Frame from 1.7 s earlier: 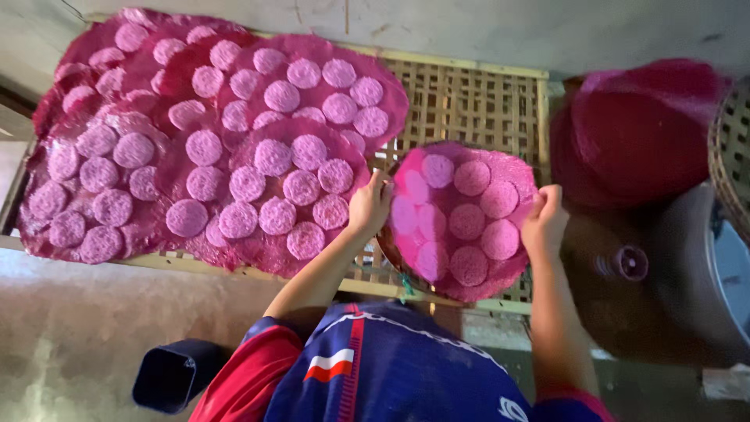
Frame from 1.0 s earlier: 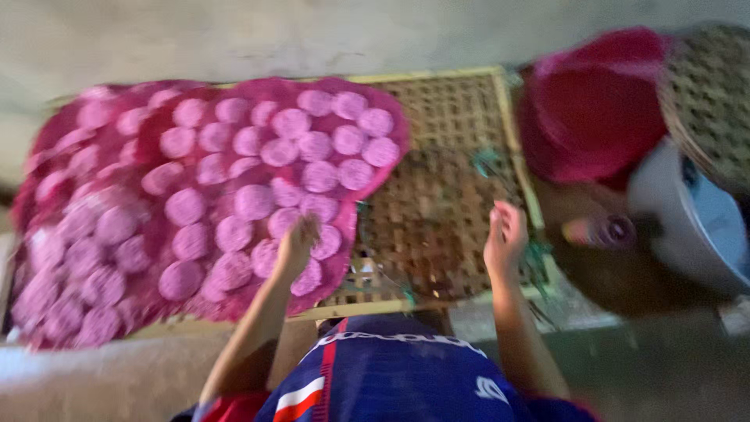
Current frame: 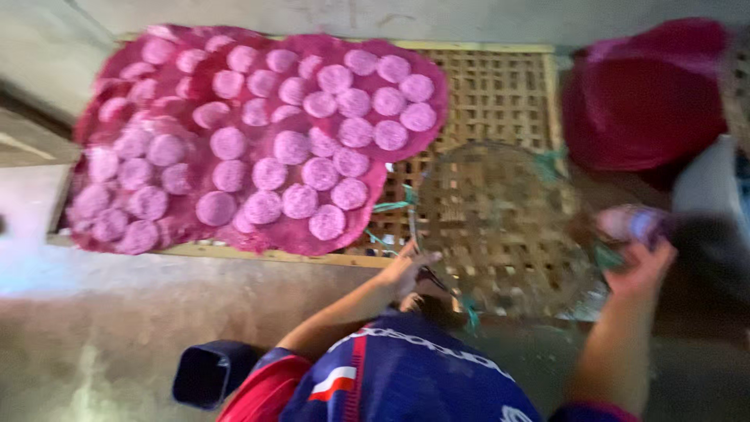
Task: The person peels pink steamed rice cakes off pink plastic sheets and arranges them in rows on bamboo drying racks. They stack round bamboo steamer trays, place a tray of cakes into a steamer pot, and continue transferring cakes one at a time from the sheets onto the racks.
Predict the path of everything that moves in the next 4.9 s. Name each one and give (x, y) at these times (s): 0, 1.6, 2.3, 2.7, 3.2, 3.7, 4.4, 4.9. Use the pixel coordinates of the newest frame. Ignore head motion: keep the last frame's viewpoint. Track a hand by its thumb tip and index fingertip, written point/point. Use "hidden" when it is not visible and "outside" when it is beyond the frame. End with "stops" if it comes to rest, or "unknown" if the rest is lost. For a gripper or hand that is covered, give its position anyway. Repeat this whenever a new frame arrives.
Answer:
round bamboo tray with green strings: (504, 229) hidden (731, 242) outside outside outside outside outside
stack of colourful plastic cups: (633, 224) outside (742, 168) stops
right hand: (655, 220)/(637, 207) outside outside outside outside outside outside outside

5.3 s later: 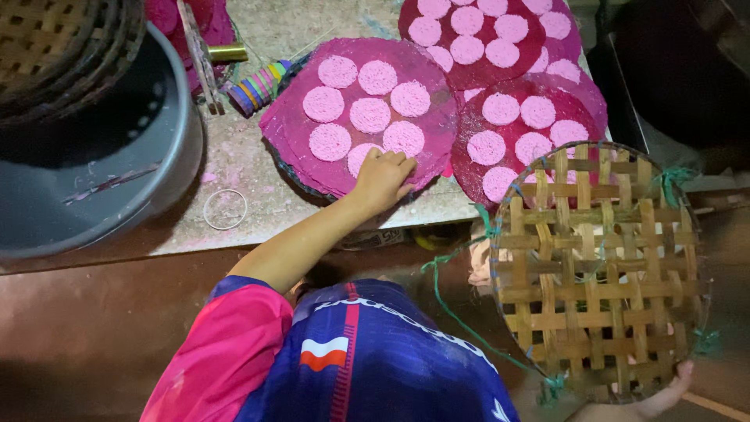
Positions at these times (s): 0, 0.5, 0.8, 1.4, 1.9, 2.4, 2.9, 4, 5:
round bamboo tray with green strings: (598, 270) (542, 248) (433, 209) (385, 181) (370, 137) (364, 130) (342, 116) stops
pink mesh sheet of rice cakes: (367, 115) (368, 102) (363, 92) (380, 172) (369, 125) (368, 120) (347, 109) stops
small dark blue plastic cup: hidden hidden hidden hidden hidden hidden hidden (286, 141) (313, 181)
small dark red plastic cup: hidden hidden hidden hidden hidden hidden hidden (270, 113) (431, 80)
left hand: (410, 186)/(410, 169) (394, 133)/(396, 126) (390, 124)/(392, 115) (425, 251)/(431, 237) (262, 118)/(268, 102) (281, 132)/(269, 105) (257, 146)/(243, 124) (266, 140)/(249, 104) (269, 122)/(255, 96)
right hand: (676, 372)/(663, 339) (653, 314)/(626, 292) (528, 228)/(511, 208) (475, 198)/(456, 183) (468, 136)/(448, 134) (461, 123)/(469, 138) (247, 96)/(237, 82) (302, 162)/(289, 123) (426, 97)/(450, 69)

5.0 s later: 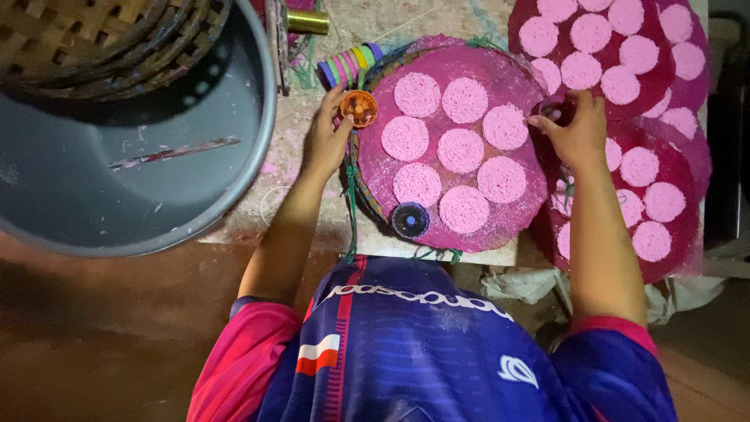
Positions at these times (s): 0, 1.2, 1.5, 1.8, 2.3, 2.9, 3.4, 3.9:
small dark red plastic cup: (553, 115) (511, 116) (511, 116) hidden hidden hidden hidden hidden
round woven bamboo tray: (76, 23) outside outside (455, 144) (447, 147) stops
dark red mesh sheet of rice cakes: (630, 205) (630, 205) (630, 205) (630, 205) (630, 205) (630, 205) (630, 205) (597, 209)
left hand: (350, 118)/(340, 84) (223, 232)/(234, 208) (187, 189)/(231, 137) (226, 58)/(316, 45) (326, 112)/(336, 88) (335, 128)/(320, 108) (495, 162)/(510, 144) (563, 140)/(557, 131)
right hand: (531, 123)/(569, 96) outside outside (606, 212)/(606, 207) (517, 219)/(515, 211) (518, 223)/(509, 205) (644, 270)/(667, 260) (677, 235)/(689, 231)

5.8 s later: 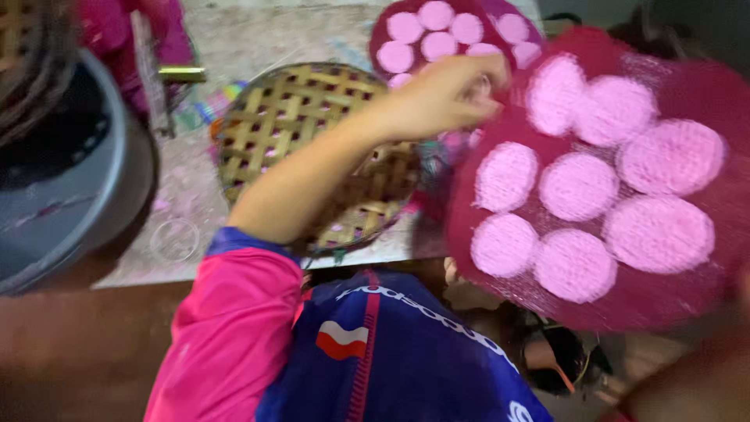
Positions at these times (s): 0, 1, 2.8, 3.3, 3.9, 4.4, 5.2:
dark red mesh sheet of rice cakes: (584, 188) (329, 148) (329, 148) (329, 148) (329, 148) (329, 148) hidden
small pink plastic cup: hidden hidden (179, 113) (184, 106) (295, 62) hidden hidden
round woven bamboo tray: (23, 59) (23, 59) (23, 59) outside outside (220, 110) (307, 161)
left hand: (487, 114)/(488, 93) (200, 214)/(202, 198) unknown
right hand: (701, 181)/(701, 179) (213, 92)/(213, 76) (347, 216)/(345, 205) (194, 109)/(195, 102) (301, 60)/(302, 54) (420, 88)/(416, 80) (411, 155)/(417, 133)

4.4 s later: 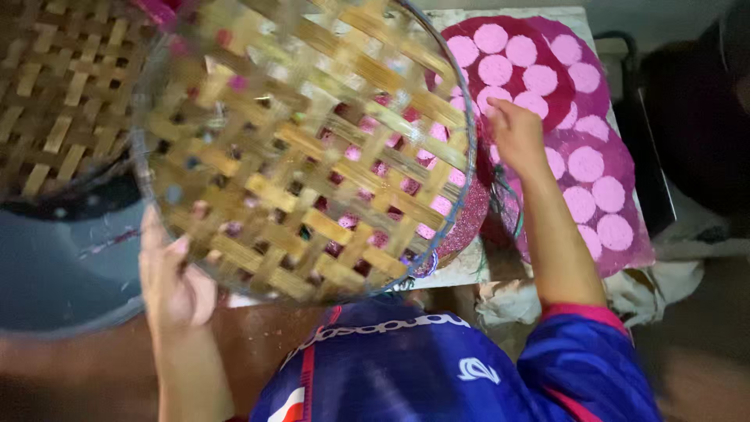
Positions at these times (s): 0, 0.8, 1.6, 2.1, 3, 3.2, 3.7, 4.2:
round woven bamboo tray: (305, 141) (376, 185) (391, 189) stops
purple mesh sheet of rice cakes: (580, 202) (580, 202) (574, 207) (575, 205) (546, 127) (426, 134) (399, 168) (399, 168)
left hand: (184, 242)/(164, 193) (278, 230)/(266, 200) (536, 149)/(513, 134) (511, 170)/(497, 158) (426, 65)/(413, 66) (320, 114)/(311, 116) (284, 208)/(267, 194) (211, 239)/(199, 231)
right hand: (493, 114)/(487, 105) (484, 180)/(489, 158) (636, 240)/(640, 236) (650, 228)/(649, 226) (698, 79)/(691, 89) (538, 84)/(535, 90) (455, 90)/(460, 83) (287, 132)/(292, 122)

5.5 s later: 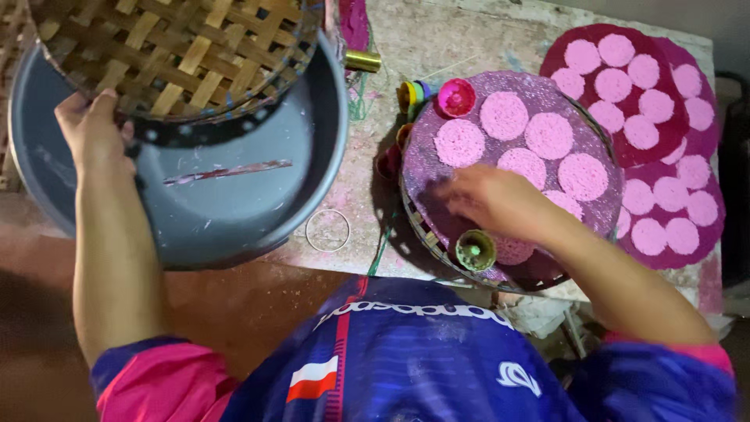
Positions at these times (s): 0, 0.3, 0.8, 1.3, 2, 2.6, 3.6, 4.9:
small dark red plastic cup: (388, 165) (362, 162) (349, 169) (580, 149) hidden hidden hidden hidden
round woven bamboo tray: (176, 47) (180, 39) (164, 8) outside (522, 174) (507, 187) (542, 203) (542, 203)
magenta mesh sheet of rice cakes: (659, 211) (659, 211) (659, 211) (659, 211) (659, 211) (659, 211) (662, 212) outside
left hand: (106, 82)/(85, 82) (109, 85)/(83, 85) (58, 87)/(32, 80) (97, 70)/(102, 56) (393, 194)/(388, 163) (373, 180)/(362, 171) (593, 179)/(565, 163) outside
right hand: (448, 210)/(438, 196) (367, 166)/(367, 162) (342, 181)/(336, 173) (588, 148)/(599, 141) (646, 212)/(614, 207) (608, 226)/(598, 227) (738, 219)/(737, 218) unknown

